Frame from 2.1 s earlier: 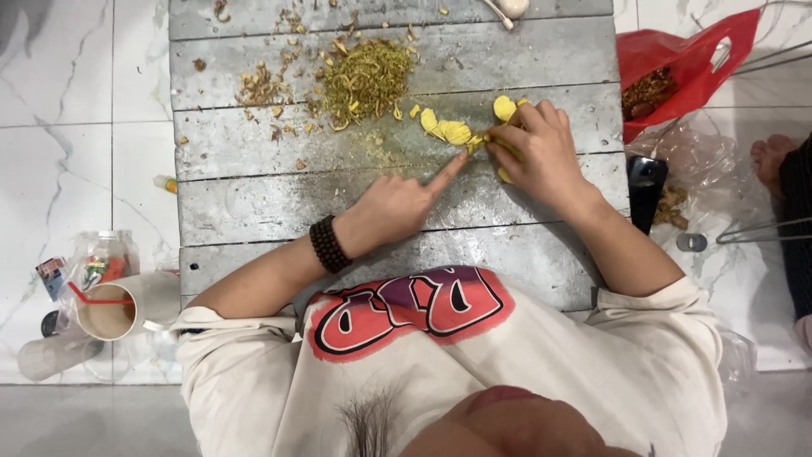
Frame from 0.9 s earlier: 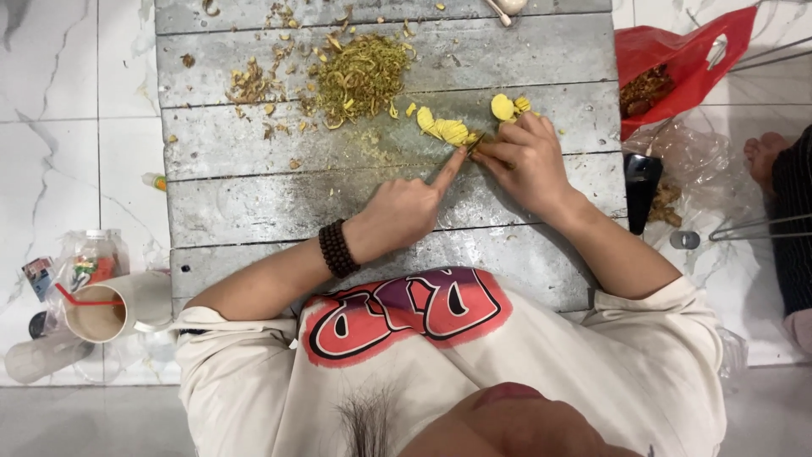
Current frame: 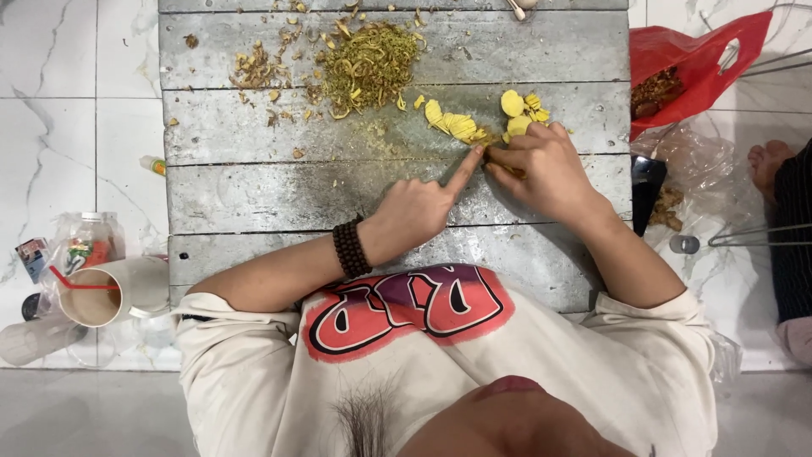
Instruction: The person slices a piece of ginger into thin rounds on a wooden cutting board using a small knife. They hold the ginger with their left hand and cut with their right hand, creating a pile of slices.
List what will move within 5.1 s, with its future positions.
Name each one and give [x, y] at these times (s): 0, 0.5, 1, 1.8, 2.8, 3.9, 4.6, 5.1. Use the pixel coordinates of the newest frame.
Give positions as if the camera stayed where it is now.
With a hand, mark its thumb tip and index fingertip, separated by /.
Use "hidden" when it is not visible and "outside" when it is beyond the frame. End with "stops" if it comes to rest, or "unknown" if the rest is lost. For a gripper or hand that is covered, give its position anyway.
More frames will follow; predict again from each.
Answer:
small knife with orange handle: [483, 151] [487, 149] [485, 149] [489, 151] [480, 140] [474, 145] [466, 151] [461, 158]
peeled yellow ginger chunk: hidden hidden hidden hidden [515, 172] [481, 156] [487, 146] [488, 144]
left hand: [436, 188]/[475, 148] [443, 188]/[480, 151] [440, 189]/[480, 146] [446, 190]/[486, 153] [433, 186]/[473, 143] [430, 184]/[469, 147] [423, 194]/[457, 150] [398, 202]/[448, 164]
right hand: [492, 169]/[490, 156] [493, 170]/[492, 165] [490, 171]/[491, 163] [491, 183]/[492, 161] [515, 184]/[516, 165] [488, 176]/[485, 165] [490, 158]/[490, 151] [496, 155]/[493, 149]

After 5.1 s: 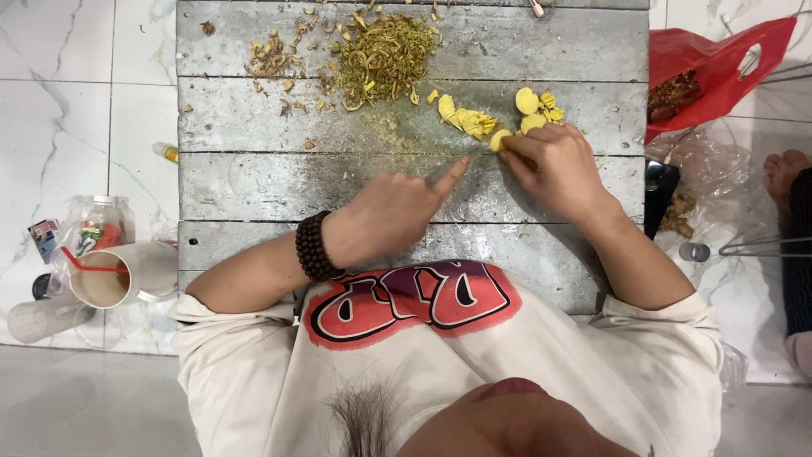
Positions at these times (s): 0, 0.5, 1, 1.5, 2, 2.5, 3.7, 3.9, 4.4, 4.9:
small knife with orange handle: [473, 154] [503, 132] [494, 128] [498, 135] [492, 134] [499, 138] [499, 142] [491, 135] [493, 148] [499, 140]
left hand: [408, 195]/[460, 159] [437, 183]/[484, 132] [438, 168]/[480, 125] [451, 174]/[493, 135] [444, 180]/[488, 136] [455, 179]/[492, 138] [452, 185]/[488, 148] [449, 178]/[481, 136] [453, 192]/[486, 146] [452, 185]/[492, 141]
right hand: [508, 153]/[505, 146] [507, 140]/[509, 132] [514, 150]/[516, 136] [503, 173]/[503, 155] [506, 171]/[504, 153] [508, 172]/[506, 155] [510, 179]/[508, 154] [505, 190]/[506, 150] stops

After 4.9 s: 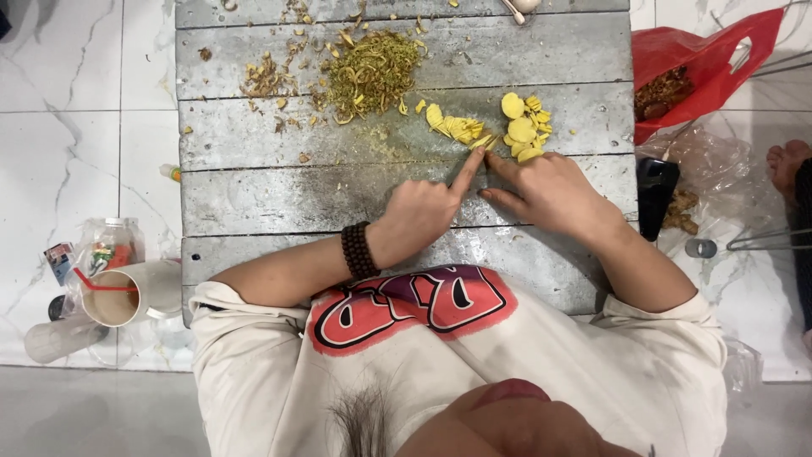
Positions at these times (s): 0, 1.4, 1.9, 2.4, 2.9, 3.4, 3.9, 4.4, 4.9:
small knife with orange handle: [486, 146] [477, 154] [488, 152] [492, 145] [488, 142] [473, 125] [473, 146] [484, 139] [481, 138]
left hand: [444, 192]/[479, 147] [429, 191]/[467, 164] [441, 192]/[476, 153] [443, 189]/[481, 151] [440, 185]/[478, 149] [422, 169]/[466, 121] [431, 186]/[466, 148] [427, 175]/[476, 138] [419, 173]/[470, 136]
right hand: [492, 193]/[490, 156] [496, 183]/[494, 159] [493, 190]/[492, 163] [501, 187]/[499, 170] [525, 139]/[527, 120] [521, 142]/[524, 135] [516, 145]/[516, 145] [502, 163]/[506, 152] [491, 161]/[498, 150]

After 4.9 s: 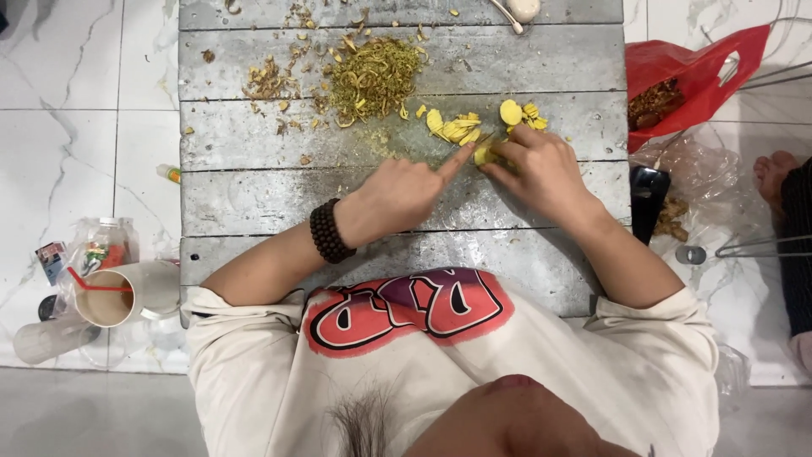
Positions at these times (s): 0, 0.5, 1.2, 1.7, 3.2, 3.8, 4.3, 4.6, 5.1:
small knife with orange handle: [480, 142] [473, 144] [481, 144] [473, 141] [483, 136] [464, 154] [473, 142] [466, 149] [463, 152]
left hand: [419, 176]/[469, 140] [421, 179]/[467, 147] [435, 190]/[470, 148] [431, 186]/[464, 147] [443, 184]/[477, 140] [413, 191]/[454, 156] [431, 182]/[469, 149] [426, 188]/[460, 155] [421, 196]/[455, 159]
right hand: [489, 165]/[495, 154] [487, 161]/[493, 147] [492, 166]/[494, 146] [501, 169]/[497, 152] [493, 191]/[492, 157] [479, 192]/[474, 165] [480, 192]/[479, 168] [477, 189]/[477, 167] [478, 182]/[489, 148]

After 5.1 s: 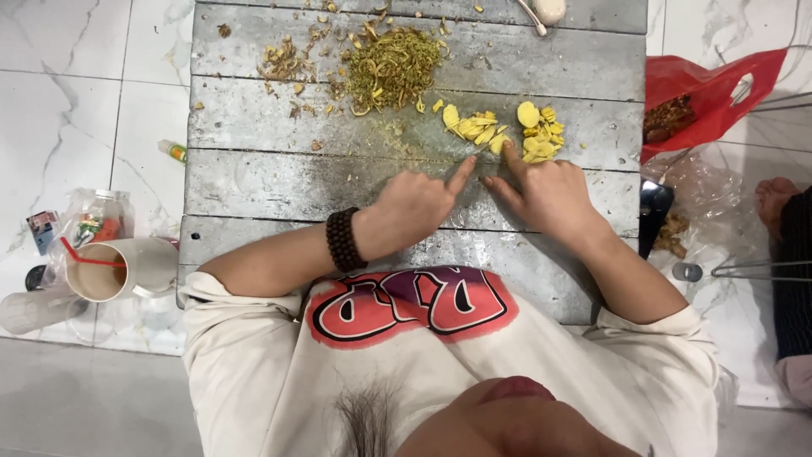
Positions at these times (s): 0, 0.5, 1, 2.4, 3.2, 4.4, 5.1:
small knife with orange handle: [478, 152] [504, 134] [493, 147] [504, 136] [502, 147] [501, 144] [479, 145]
left hand: [433, 193]/[469, 159] [459, 169]/[501, 139] [442, 193]/[480, 157] [454, 184]/[496, 137] [467, 199]/[497, 155] [463, 192]/[496, 147] [448, 184]/[485, 144]
right hand: [490, 183]/[502, 151] [494, 181]/[506, 149] [500, 180]/[510, 148] [512, 174]/[511, 143] stops

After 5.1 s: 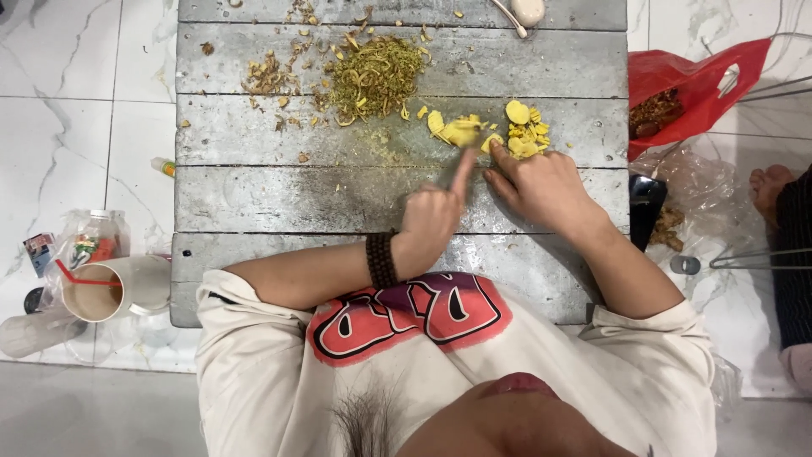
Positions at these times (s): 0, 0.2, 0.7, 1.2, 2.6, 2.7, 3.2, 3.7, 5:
small knife with orange handle: [466, 151] [458, 152] [491, 140] [489, 152] [475, 142] [472, 145] [470, 150] [478, 146] [467, 145]
thick yellow ginger piece: [492, 143] [493, 146] [497, 139] [497, 143] [473, 135] stops
left hand: [438, 190]/[471, 149] [436, 194]/[463, 152] [456, 187]/[488, 142] [452, 197]/[485, 157] [442, 181]/[469, 146] [436, 183]/[464, 148] [439, 186]/[463, 150] [442, 191]/[472, 149] [433, 186]/[464, 146]

